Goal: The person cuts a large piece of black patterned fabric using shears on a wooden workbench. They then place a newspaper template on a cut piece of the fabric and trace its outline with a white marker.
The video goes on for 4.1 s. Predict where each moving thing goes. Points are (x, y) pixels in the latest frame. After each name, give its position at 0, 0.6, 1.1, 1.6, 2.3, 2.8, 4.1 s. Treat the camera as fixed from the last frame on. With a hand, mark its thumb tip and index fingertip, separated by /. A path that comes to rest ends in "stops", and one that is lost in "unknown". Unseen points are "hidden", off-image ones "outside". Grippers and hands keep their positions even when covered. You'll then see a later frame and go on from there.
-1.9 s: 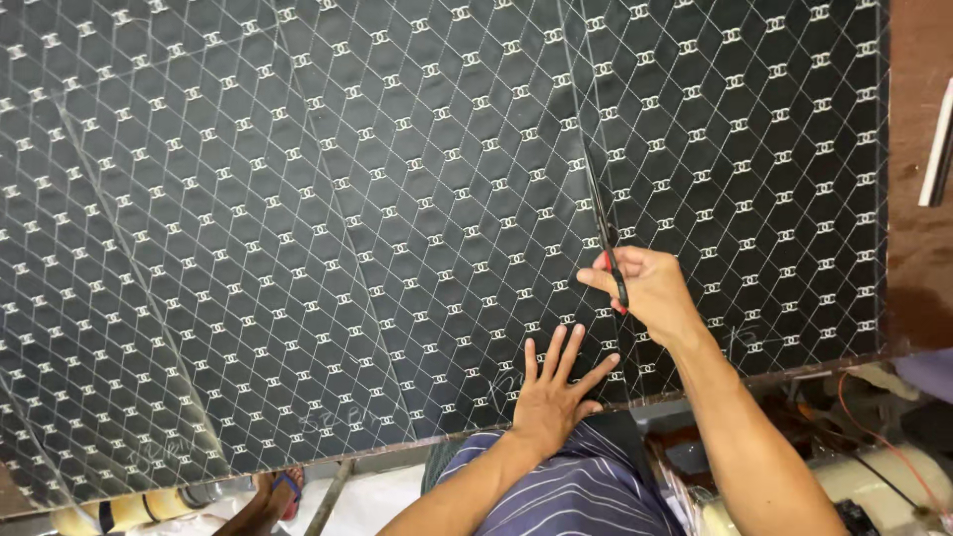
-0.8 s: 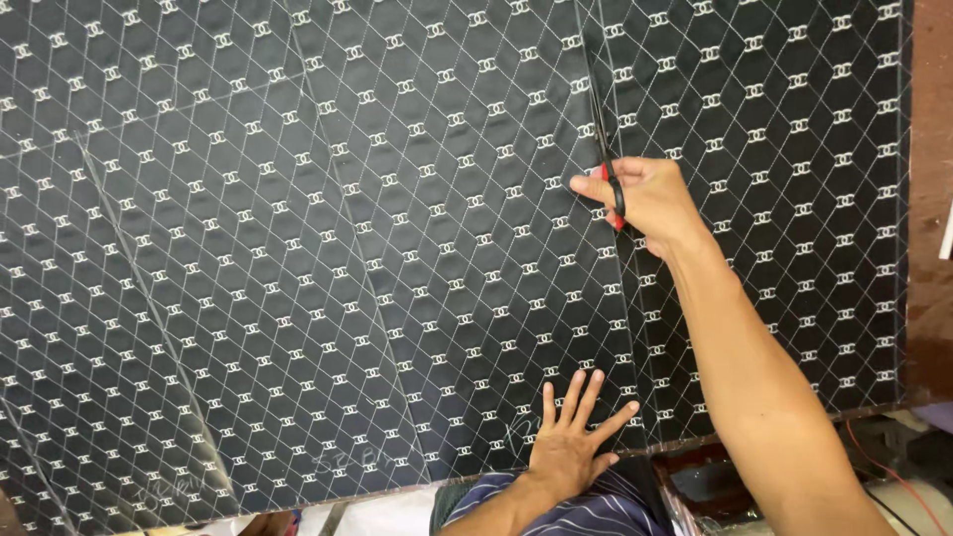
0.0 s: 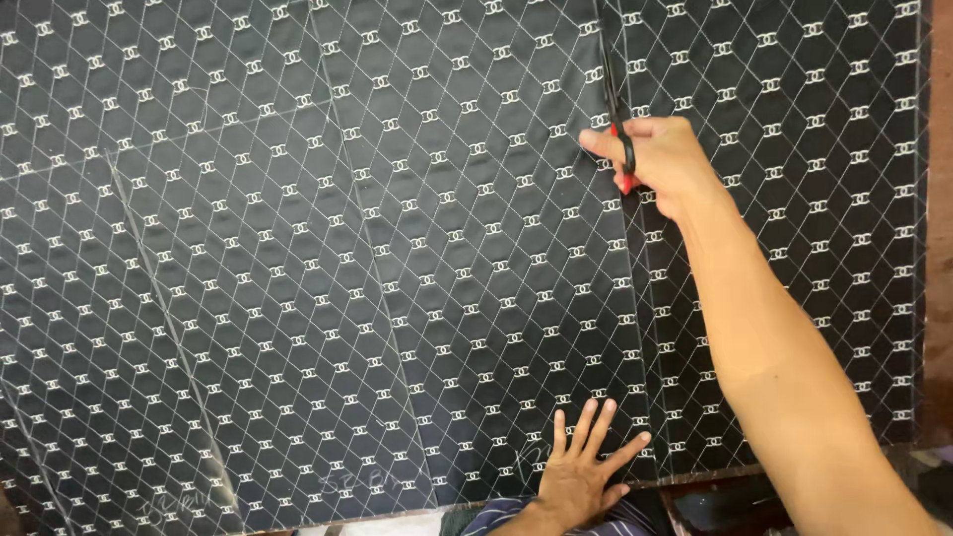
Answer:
red and black shears: (616, 113) (609, 65) (603, 37) (600, 42) outside (884, 535) outside
left hand: (631, 491)/(647, 434) (634, 487)/(649, 430) (642, 482)/(651, 424) (635, 480)/(648, 426) (671, 499)/(667, 451) (675, 504)/(678, 462) (674, 510)/(664, 503)
right hand: (586, 141)/(604, 147) (578, 98)/(597, 105) (569, 66)/(590, 76) (561, 62)/(578, 76) outside outside/(832, 533) outside

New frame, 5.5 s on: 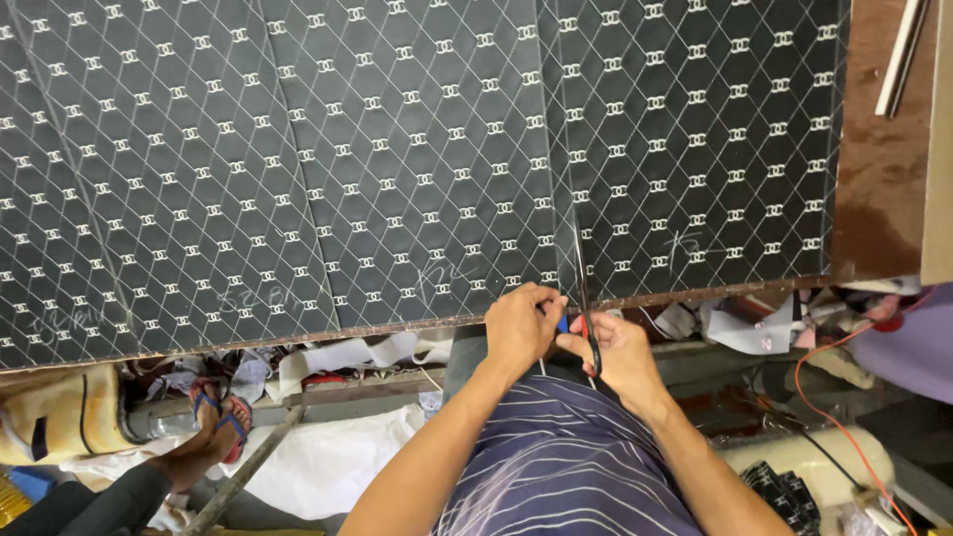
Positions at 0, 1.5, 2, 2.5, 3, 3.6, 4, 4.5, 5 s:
red and black shears: (585, 305) (575, 182) (569, 127) (564, 79) (556, 26) outside outside outside outside
right hand: (561, 339)/(570, 332) (549, 220)/(562, 219) (543, 169)/(555, 169) (535, 118)/(547, 120) (527, 66)/(539, 69) (516, 4)/(529, 14) outside outside outside

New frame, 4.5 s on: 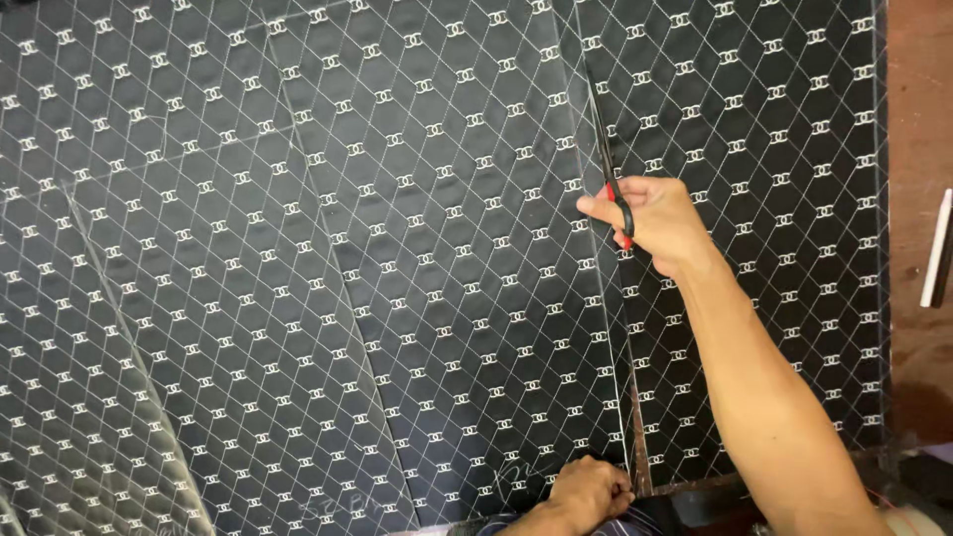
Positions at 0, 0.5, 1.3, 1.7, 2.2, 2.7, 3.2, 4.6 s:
red and black shears: (610, 174) (604, 133) (588, 70) (584, 59) (581, 51) (649, 233) (903, 430) (901, 516)
left hand: (635, 498)/(633, 493) (634, 496)/(635, 490) (635, 486)/(641, 479) (635, 484)/(640, 479) (639, 477)/(642, 477) (629, 483)/(630, 478) outside (882, 484)/(908, 430)
right hand: (583, 206)/(596, 209) (575, 162)/(590, 167) (557, 97)/(576, 112) (552, 84)/(574, 99) (543, 79)/(564, 87) (625, 266)/(638, 273) (877, 471)/(874, 464) outside

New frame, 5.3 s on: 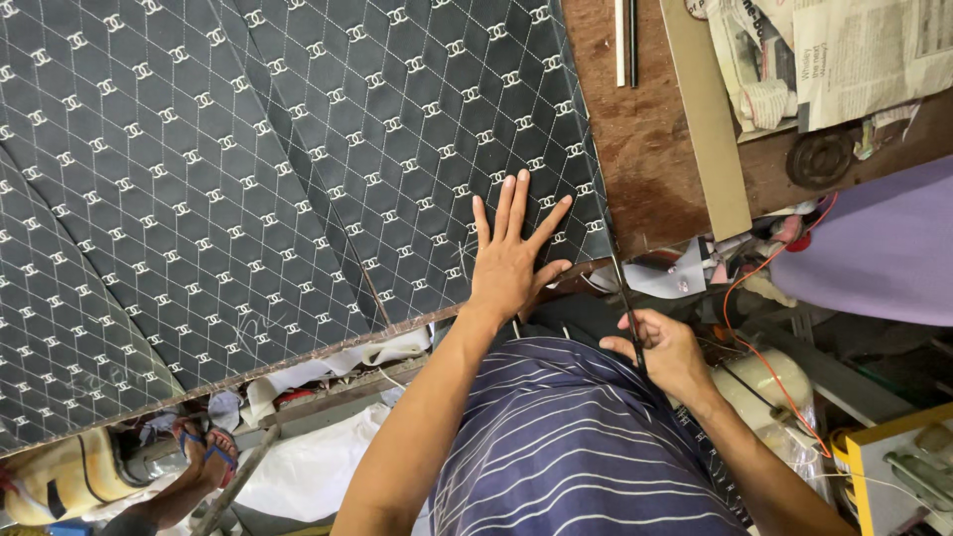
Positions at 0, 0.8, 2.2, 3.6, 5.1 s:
red and black shears: (627, 305) (622, 284) (603, 210) (593, 161) (571, 79)
left hand: (571, 265)/(569, 196) (570, 265)/(569, 195) (571, 264)/(569, 194) (565, 248)/(558, 180) (576, 216)/(592, 162)
right hand: (606, 344)/(621, 333) (597, 322)/(611, 311) (579, 254)/(586, 240) (569, 197)/(587, 192) (545, 119)/(560, 112)

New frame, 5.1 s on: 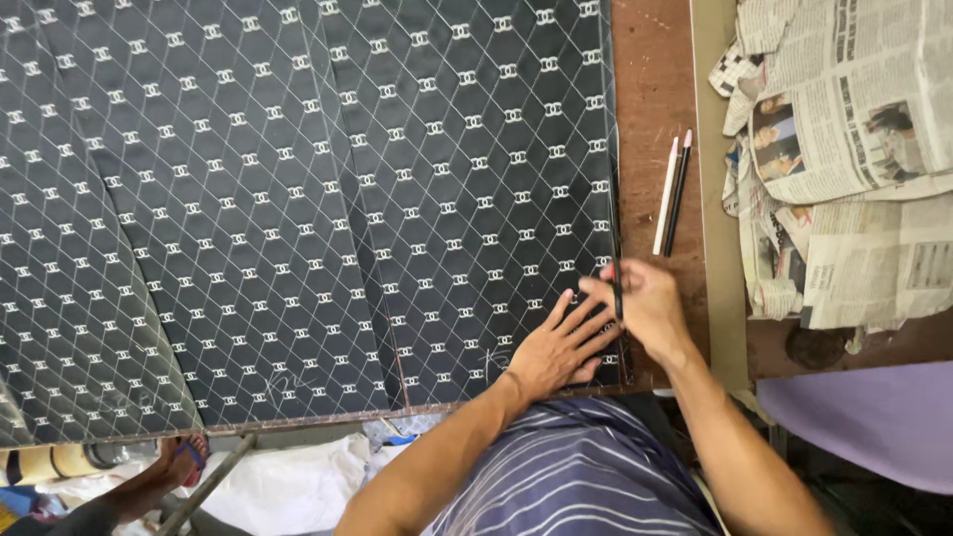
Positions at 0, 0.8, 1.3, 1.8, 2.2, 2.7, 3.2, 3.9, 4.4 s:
red and black shears: (616, 261) (615, 212) (614, 172) (610, 137) (609, 103) (608, 64) (605, 19) outside outside
right hand: (588, 288)/(601, 282) (585, 244)/(601, 238) (583, 205)/(597, 204) (577, 164)/(592, 166) (572, 131)/(589, 135) (568, 90)/(588, 96) (562, 45)/(582, 54) outside outside

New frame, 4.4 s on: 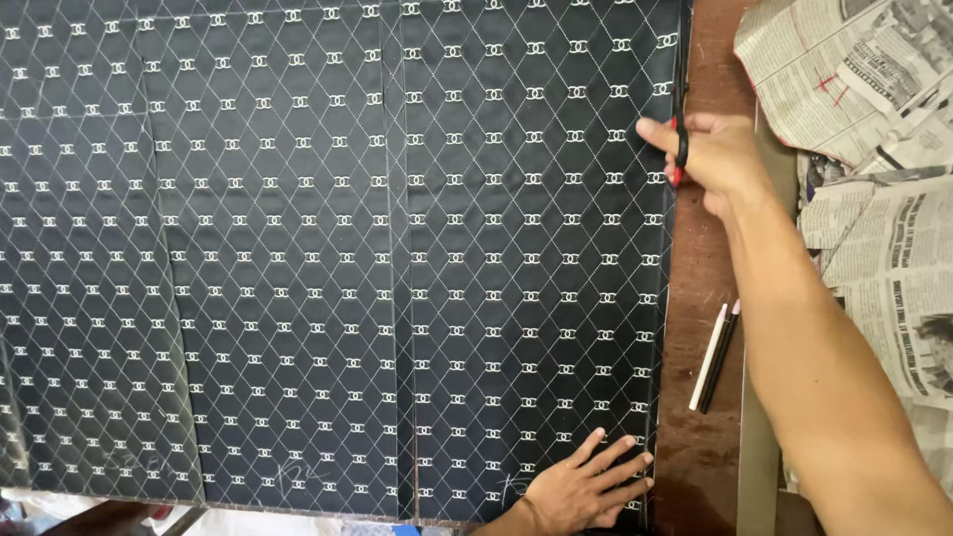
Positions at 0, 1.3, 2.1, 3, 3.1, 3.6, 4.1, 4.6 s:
red and black shears: (681, 109) outside outside outside outside outside outside outside
left hand: (631, 515)/(658, 479) (685, 108)/(683, 45) (690, 107)/(687, 44) (689, 106)/(686, 45) (689, 106)/(687, 44) (690, 105)/(685, 44) stops
right hand: (642, 128)/(658, 137) (867, 5)/outside (824, 6)/outside (781, 20)/outside (779, 20)/outside (730, 24)/outside (690, 16)/outside (662, 14)/outside

